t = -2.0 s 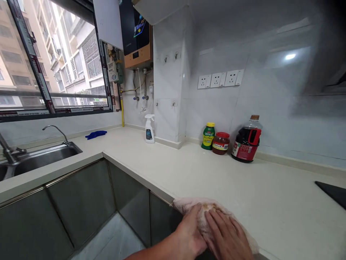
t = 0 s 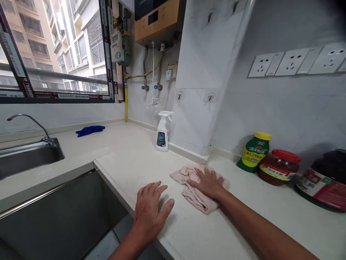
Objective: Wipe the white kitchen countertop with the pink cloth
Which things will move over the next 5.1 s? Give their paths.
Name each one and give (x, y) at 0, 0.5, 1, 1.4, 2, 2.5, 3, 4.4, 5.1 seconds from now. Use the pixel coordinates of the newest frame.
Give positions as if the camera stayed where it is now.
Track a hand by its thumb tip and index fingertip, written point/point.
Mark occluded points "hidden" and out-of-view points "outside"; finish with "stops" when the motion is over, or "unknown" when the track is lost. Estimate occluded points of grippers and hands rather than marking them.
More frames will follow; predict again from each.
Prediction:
pink cloth: (198, 188) (154, 172) (147, 191) (208, 189) (236, 199) outside (302, 219) outside outside
left hand: (169, 200)/(167, 188) (166, 198)/(163, 187) (170, 209)/(170, 194) (188, 215)/(186, 206) (183, 205)/(181, 197) (183, 206)/(182, 200) (182, 200)/(180, 201) (189, 209)/(182, 206) (185, 203)/(177, 201)
right hand: (191, 181)/(198, 170) (147, 169)/(150, 160) (143, 206)/(140, 187) (203, 183)/(201, 174) (223, 188)/(227, 181) outside/(198, 246) (292, 206)/(296, 200) outside/(270, 246) outside

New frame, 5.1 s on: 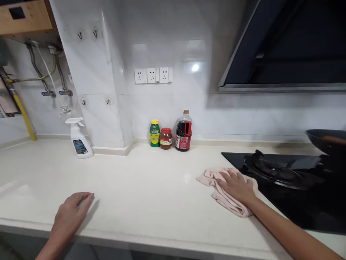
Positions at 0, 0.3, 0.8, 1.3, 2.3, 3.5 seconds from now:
pink cloth: (228, 190) (193, 215) (218, 202) (278, 246) (178, 228) (203, 247)
left hand: (92, 195)/(90, 198) (93, 197)/(92, 198) (149, 210)/(149, 207) (149, 211)/(148, 208) outside/(180, 227) outside/(221, 247)
right hand: (219, 179)/(220, 174) (180, 210)/(183, 192) (209, 192)/(207, 181) outside/(274, 235) (174, 248)/(166, 223) unknown

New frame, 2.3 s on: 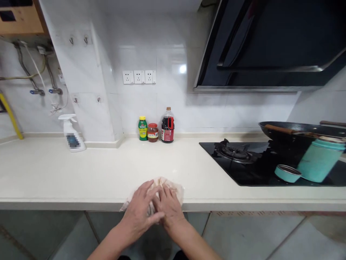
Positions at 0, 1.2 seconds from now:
pink cloth: (158, 195) (174, 203)
left hand: (158, 209)/(157, 188) (181, 213)/(186, 201)

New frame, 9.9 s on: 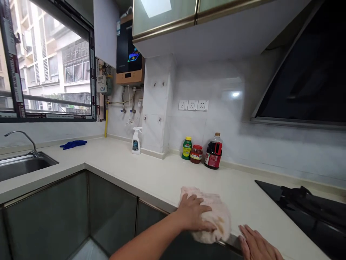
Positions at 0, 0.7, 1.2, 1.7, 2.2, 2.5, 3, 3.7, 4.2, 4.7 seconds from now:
pink cloth: (207, 214) (129, 178) (181, 205) (202, 217) (144, 187) (162, 196) (204, 218) (161, 196) (215, 222) (218, 227)
left hand: (217, 231)/(213, 209) (127, 187)/(128, 174) (184, 227)/(181, 201) (196, 236)/(197, 213) (137, 199)/(141, 183) (158, 212)/(159, 191) (197, 234)/(200, 211) (155, 208)/(159, 191) (214, 238)/(213, 214) (188, 199)/(190, 195)
right hand: (245, 243)/(242, 227) (244, 245)/(242, 225) (245, 240)/(243, 225) (246, 245)/(242, 227) (247, 248)/(243, 230) (243, 243)/(242, 225) (244, 244)/(243, 225) (244, 242)/(243, 226) (234, 224)/(232, 213) (207, 233)/(201, 211)

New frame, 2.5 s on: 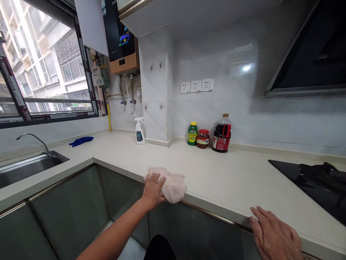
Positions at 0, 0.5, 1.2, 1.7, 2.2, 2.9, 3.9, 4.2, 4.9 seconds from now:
pink cloth: (168, 184) (212, 202) (167, 184) (223, 205) (227, 210) (235, 212) (201, 195) (222, 182) (202, 177)
left hand: (165, 199)/(165, 180) (205, 217)/(207, 196) (162, 195)/(164, 179) (222, 220)/(221, 198) (194, 186)/(196, 181) (184, 174)/(183, 173) (186, 173)/(185, 173) (186, 174)/(185, 174) (187, 175)/(187, 172)
right hand: (254, 224)/(252, 208) (255, 225)/(253, 208) (255, 223)/(253, 208) (243, 207)/(241, 196) (215, 216)/(208, 196) (222, 217)/(216, 197) (185, 198)/(183, 179) (211, 175)/(210, 170) (191, 190)/(188, 176)

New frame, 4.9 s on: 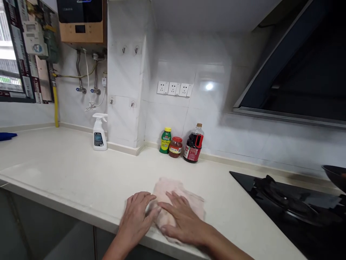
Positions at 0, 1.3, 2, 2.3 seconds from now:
pink cloth: (176, 206) (243, 198) (323, 254) (338, 251)
right hand: (161, 232)/(158, 205) (232, 201)/(227, 196) (330, 258)/(328, 234) (329, 244)/(334, 238)

